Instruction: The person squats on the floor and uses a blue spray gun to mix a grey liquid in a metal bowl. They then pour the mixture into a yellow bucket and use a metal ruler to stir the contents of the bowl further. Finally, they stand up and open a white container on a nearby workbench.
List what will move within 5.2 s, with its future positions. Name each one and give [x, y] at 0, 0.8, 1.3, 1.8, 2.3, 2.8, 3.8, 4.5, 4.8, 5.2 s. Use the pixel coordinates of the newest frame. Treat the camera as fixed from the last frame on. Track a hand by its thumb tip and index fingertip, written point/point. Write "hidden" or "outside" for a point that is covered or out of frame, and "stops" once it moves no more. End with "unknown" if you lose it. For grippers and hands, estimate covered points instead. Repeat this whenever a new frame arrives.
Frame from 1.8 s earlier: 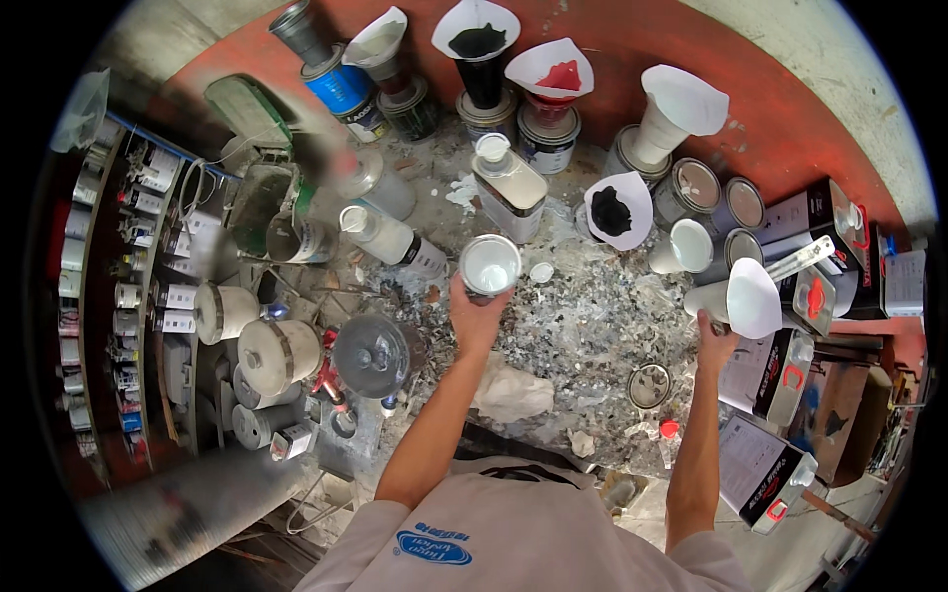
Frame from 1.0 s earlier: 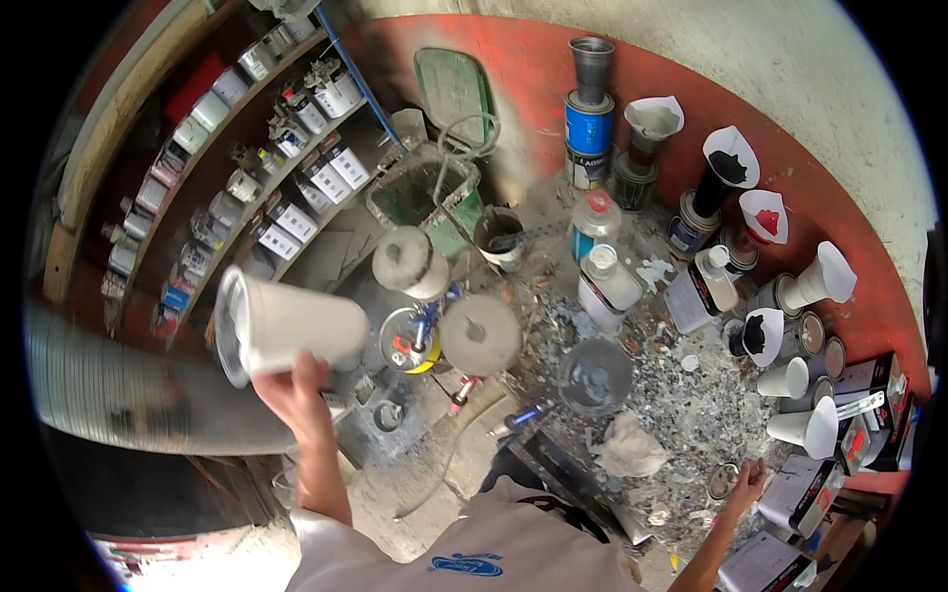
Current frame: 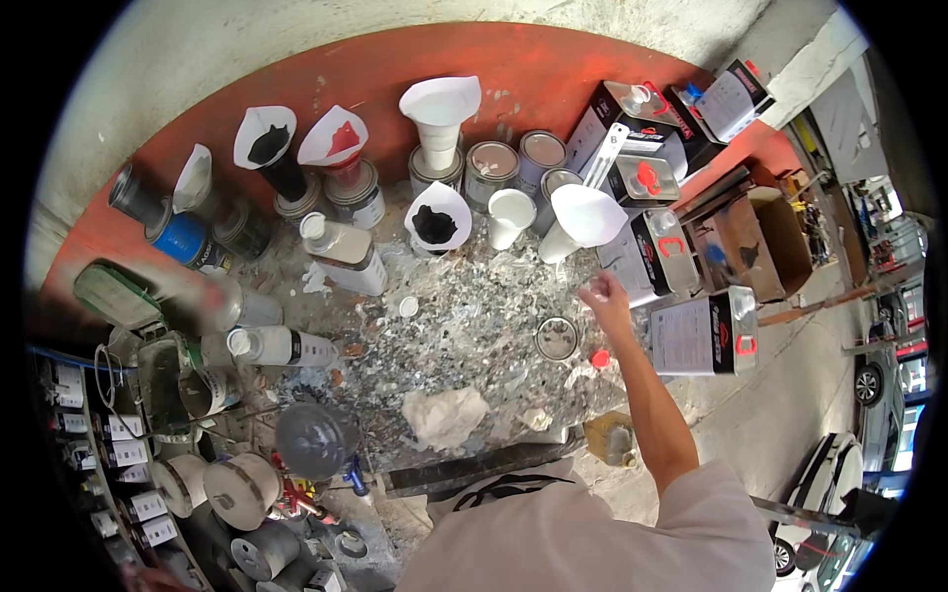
white cup with paper strainer cone: [581, 221] [490, 313] [464, 333] [465, 340] [458, 384] [415, 452] outside [203, 534] [177, 455] [177, 399]
slotted metal mixing ruler: [604, 157] [483, 233] [448, 259] [441, 260] [418, 316] [358, 380] [274, 590] [189, 520] [173, 461] [178, 397]
left hand: [160, 591]/[155, 586] [504, 353]/[476, 323] [488, 350]/[471, 331] [487, 366]/[462, 347] [492, 410]/[461, 392] [447, 489]/[393, 477] outside [209, 539]/[191, 523] [173, 470]/[155, 450] [173, 415]/[159, 395]
right hand: [576, 292]/[593, 274] [493, 340]/[504, 302] [524, 348]/[530, 298] [528, 353]/[529, 342] [509, 399]/[511, 392] [457, 497]/[461, 494] outside [176, 523]/[182, 525] [153, 467]/[160, 471] [157, 404]/[161, 407]

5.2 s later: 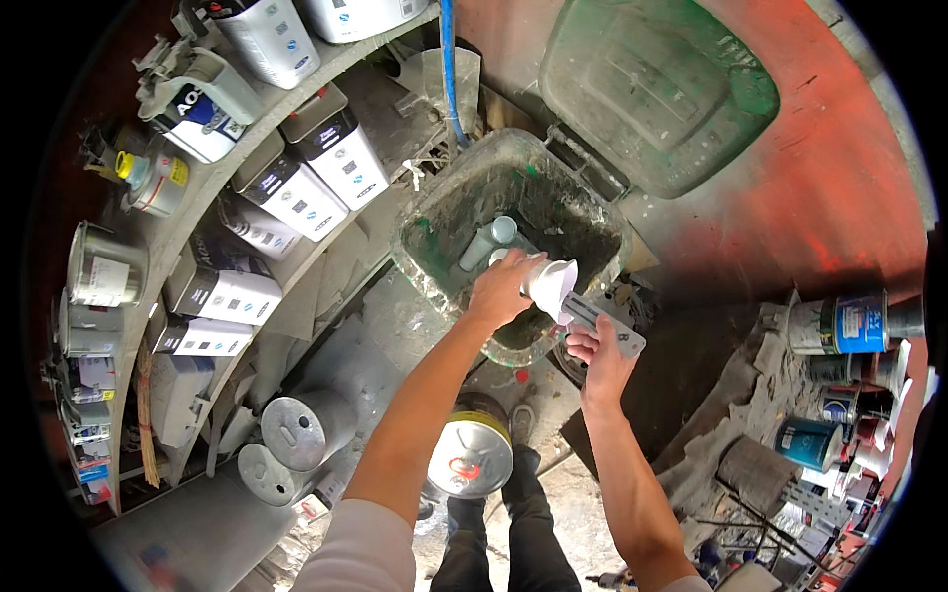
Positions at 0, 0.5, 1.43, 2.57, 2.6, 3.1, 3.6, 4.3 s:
white cup with paper strainer cone: [545, 286] [540, 249] [452, 265] hidden hidden hidden hidden hidden
slotted metal mixing ruler: [595, 320] [590, 277] [467, 261] [515, 264] [510, 279] [401, 522] [416, 534] [411, 551]
left hand: [527, 300]/[544, 257] [528, 267]/[525, 213] [329, 434]/[309, 407] outside outside outside [441, 567]/[427, 562] [412, 563]/[405, 562]
right hand: [606, 317]/[590, 317] [602, 273]/[590, 274] [472, 251]/[486, 252] [562, 363]/[542, 372] [554, 374]/[537, 388] [455, 516]/[452, 524] [429, 539]/[426, 535] [424, 500]/[424, 492]

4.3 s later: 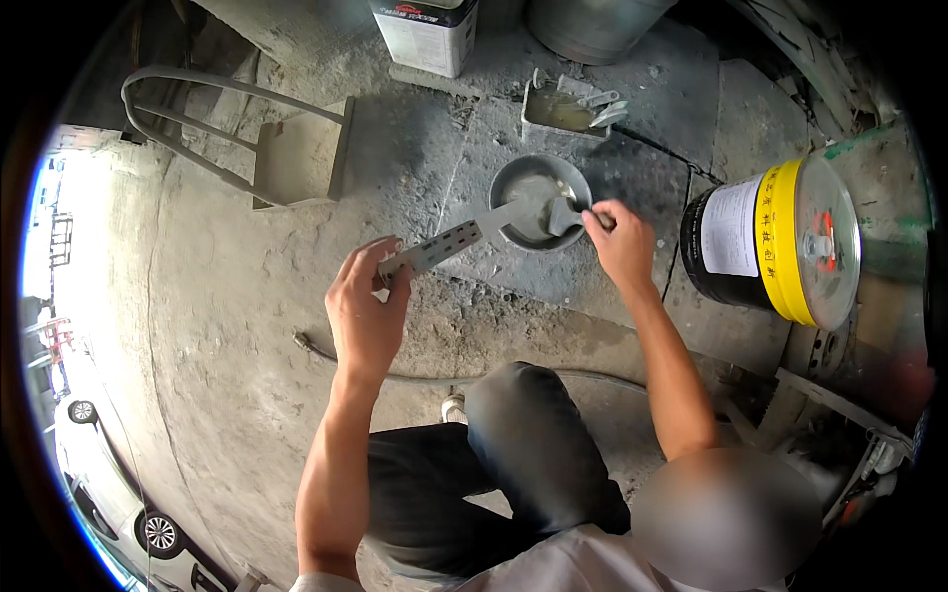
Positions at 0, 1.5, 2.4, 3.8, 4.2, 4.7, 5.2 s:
slotted metal mixing ruler: [449, 243] [455, 225] [460, 227] [465, 226] [457, 225] [472, 219] [471, 222]
grey paintbrush: [573, 218] [505, 234] [499, 235] [554, 219] [497, 235] [582, 196] [556, 219]
left hand: [401, 269]/[394, 244] [391, 237]/[381, 223] [387, 240]/[392, 237] [398, 239]/[401, 221] [392, 237]/[398, 231] [393, 237]/[397, 228] [404, 232]/[406, 229]
right hand: [582, 217]/[595, 212] [518, 260]/[529, 251] [511, 265]/[519, 248] [554, 226]/[562, 223] [504, 268]/[513, 250] [576, 195]/[586, 190] [543, 232]/[553, 222]

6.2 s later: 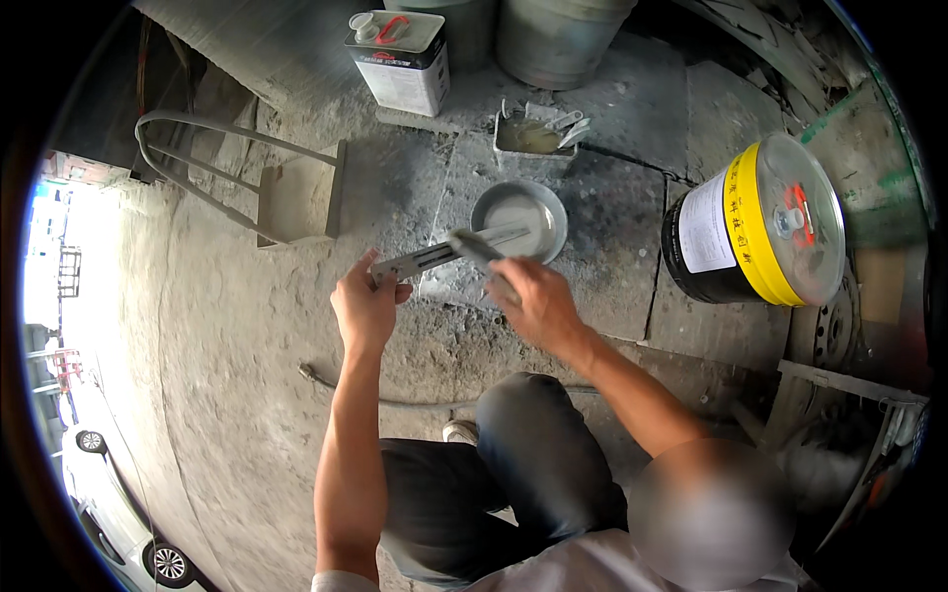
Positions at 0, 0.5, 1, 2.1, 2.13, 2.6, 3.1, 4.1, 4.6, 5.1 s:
grey paintbrush: [483, 255] [539, 225] [491, 258] [496, 249] [507, 244] [559, 228] [549, 228] [499, 245] [493, 246] [509, 236]
left hand: [387, 277]/[376, 255] [385, 264]/[378, 258] [384, 265]/[382, 275] [382, 264]/[377, 280] [384, 262]/[378, 279] [382, 267]/[375, 284] [376, 265]/[370, 280] [381, 266]/[373, 282] [380, 262]/[372, 279] [378, 265]/[373, 273]
right hand: [495, 278]/[503, 264] [537, 234]/[549, 231] [500, 278]/[515, 275] [509, 265]/[515, 255] [512, 263]/[519, 254] [557, 222]/[567, 230] [551, 240]/[558, 222] [518, 281]/[508, 259] [514, 278]/[507, 256] [519, 271]/[509, 251]

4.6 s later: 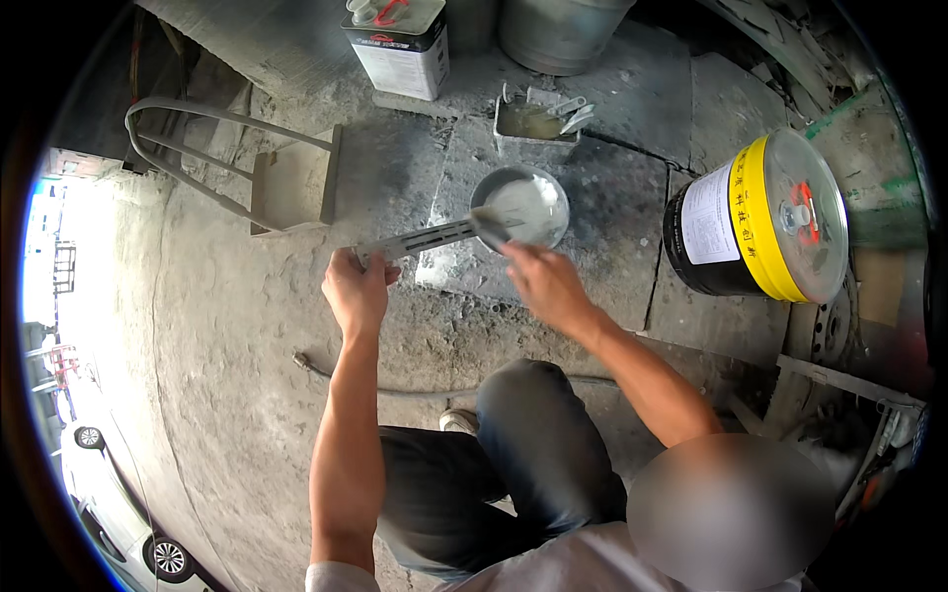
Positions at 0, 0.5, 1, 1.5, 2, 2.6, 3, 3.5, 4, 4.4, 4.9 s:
slotted metal mixing ruler: [437, 235] [438, 236] [456, 225] [451, 227] [439, 235] stops
grey paintbrush: [495, 234] [511, 223] [552, 209] [495, 237] [480, 229] [559, 216] [547, 219] [503, 221] [481, 224] [475, 226] [476, 230]
right hand: [515, 267]/[508, 243] [520, 259]/[511, 238] [552, 226]/[547, 206] [512, 258]/[507, 234] [512, 267]/[502, 240] [564, 223]/[572, 212] [570, 234]/[567, 224] [515, 253]/[509, 234] [505, 257]/[497, 237] stops

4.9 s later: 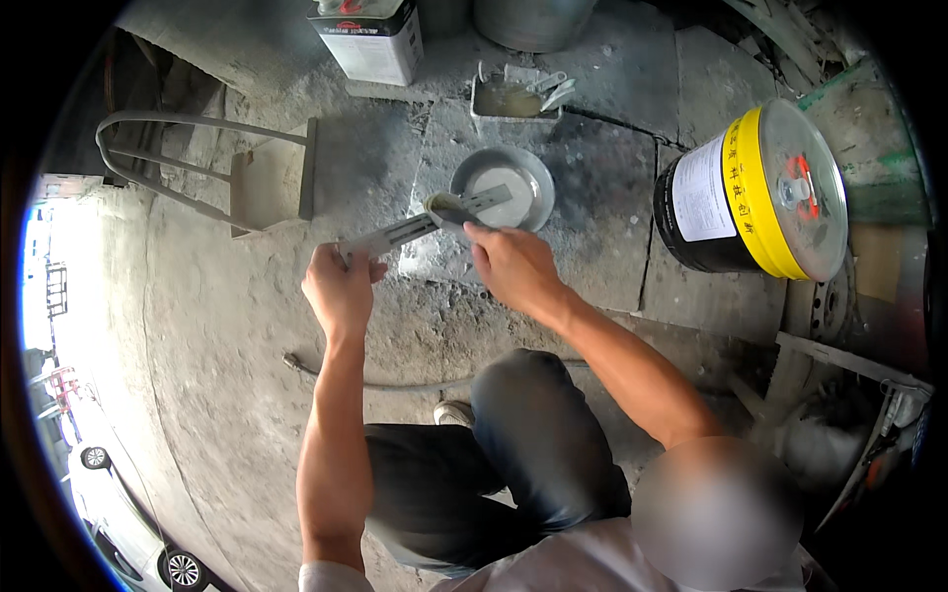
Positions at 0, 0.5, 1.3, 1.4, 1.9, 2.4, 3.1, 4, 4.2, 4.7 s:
grey paintbrush: [455, 216] [507, 194] [428, 232] [431, 226] [439, 228] [534, 184] [531, 192] [521, 203] stops
left hand: [358, 246]/[352, 257] [358, 247]/[355, 256] [353, 245]/[350, 256] [352, 245]/[350, 256] [355, 248]/[352, 260] [362, 251]/[362, 242] [362, 256]/[356, 238] [332, 240]/[323, 236] [327, 235]/[318, 232] [339, 247]/[341, 254]
right hand: [485, 238]/[478, 220] [513, 217]/[509, 205] [466, 262]/[455, 242] [470, 259]/[461, 237] [477, 259]/[469, 240] [545, 188]/[542, 181] [553, 205]/[547, 192] [536, 226]/[531, 214] [536, 225]/[532, 214] [537, 214]/[531, 204]

